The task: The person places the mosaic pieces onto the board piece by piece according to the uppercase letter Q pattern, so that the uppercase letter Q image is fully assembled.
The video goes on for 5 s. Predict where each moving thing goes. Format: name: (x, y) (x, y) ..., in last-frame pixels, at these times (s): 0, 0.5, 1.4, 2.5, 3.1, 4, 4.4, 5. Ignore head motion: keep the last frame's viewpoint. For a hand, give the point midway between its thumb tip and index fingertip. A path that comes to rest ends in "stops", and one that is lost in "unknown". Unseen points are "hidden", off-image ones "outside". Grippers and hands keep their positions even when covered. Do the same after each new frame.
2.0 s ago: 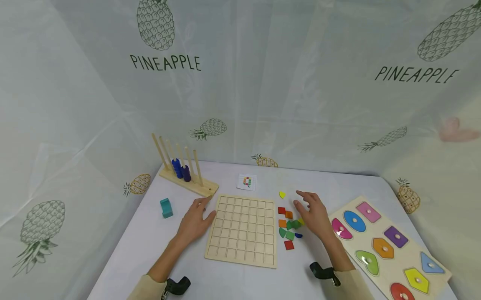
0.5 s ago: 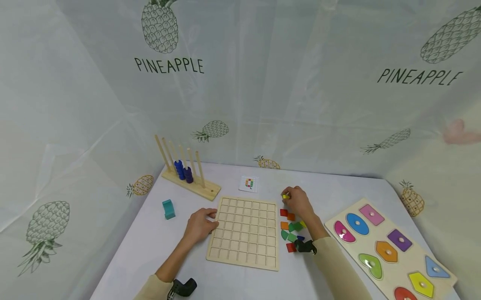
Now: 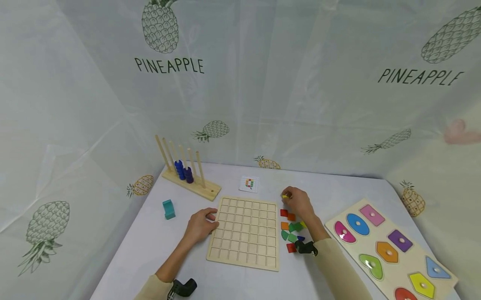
yellow quarter-circle mosaic piece: (285, 197) (272, 196) (240, 208) stops
right hand: (285, 200) (273, 198) (241, 209) (240, 212) (242, 211) (282, 211) (284, 215) (284, 215)

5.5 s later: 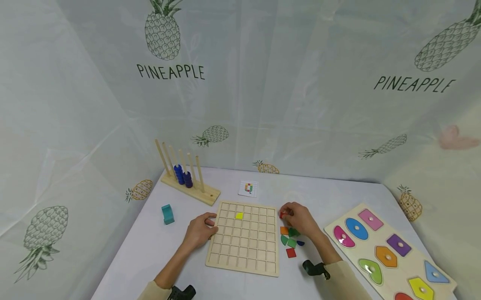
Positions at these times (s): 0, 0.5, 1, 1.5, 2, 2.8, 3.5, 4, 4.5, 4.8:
red square mosaic piece: (283, 215) (273, 214) (257, 216) (248, 216) stops
right hand: (284, 218) (274, 215) (258, 216) (249, 216) (248, 216) (247, 218) (247, 218) (246, 218) (262, 217) (288, 220)

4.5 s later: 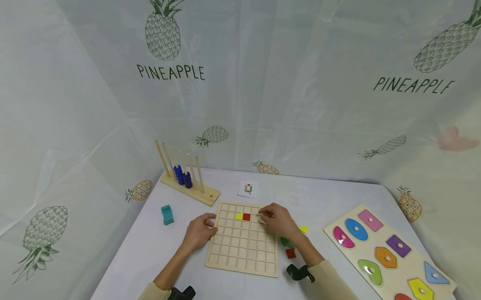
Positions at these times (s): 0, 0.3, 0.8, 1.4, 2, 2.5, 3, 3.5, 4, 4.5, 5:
yellow quarter-circle mosaic piece: (304, 229) (304, 229) (303, 228) (304, 229) (304, 229) (305, 229) (305, 227) (296, 222) (271, 216) (256, 217) (254, 218)
right hand: (262, 218) (287, 220) (307, 231) (306, 233) (306, 232) (307, 232) (306, 231) (297, 226) (272, 220) (257, 219) (254, 219)

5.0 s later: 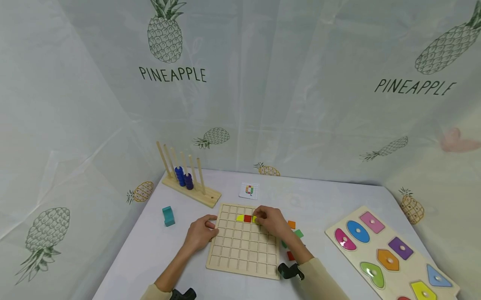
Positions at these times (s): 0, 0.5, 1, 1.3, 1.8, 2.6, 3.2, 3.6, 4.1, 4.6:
right hand: (256, 220) (255, 220) (255, 221) (255, 221) (255, 221) (265, 222) (299, 232) stops

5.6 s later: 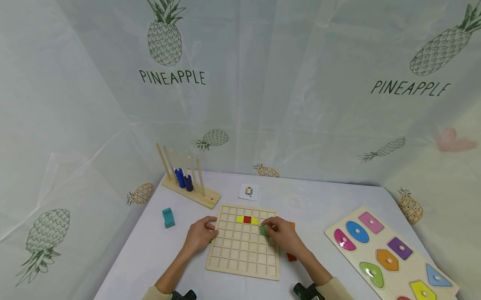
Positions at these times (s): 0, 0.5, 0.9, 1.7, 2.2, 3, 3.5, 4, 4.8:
green square mosaic piece: (264, 231) (255, 229) stops
right hand: (266, 230) (256, 229) (256, 230) (255, 230) (256, 231) (255, 231) (255, 231) (271, 232) (293, 241)

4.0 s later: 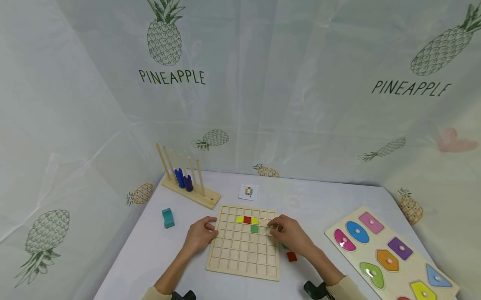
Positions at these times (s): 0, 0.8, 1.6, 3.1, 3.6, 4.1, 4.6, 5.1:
green square mosaic piece: hidden (292, 247) (293, 245) (276, 239) (256, 237) stops
right hand: (271, 233) (293, 241) (293, 250) (278, 239) (257, 238) stops

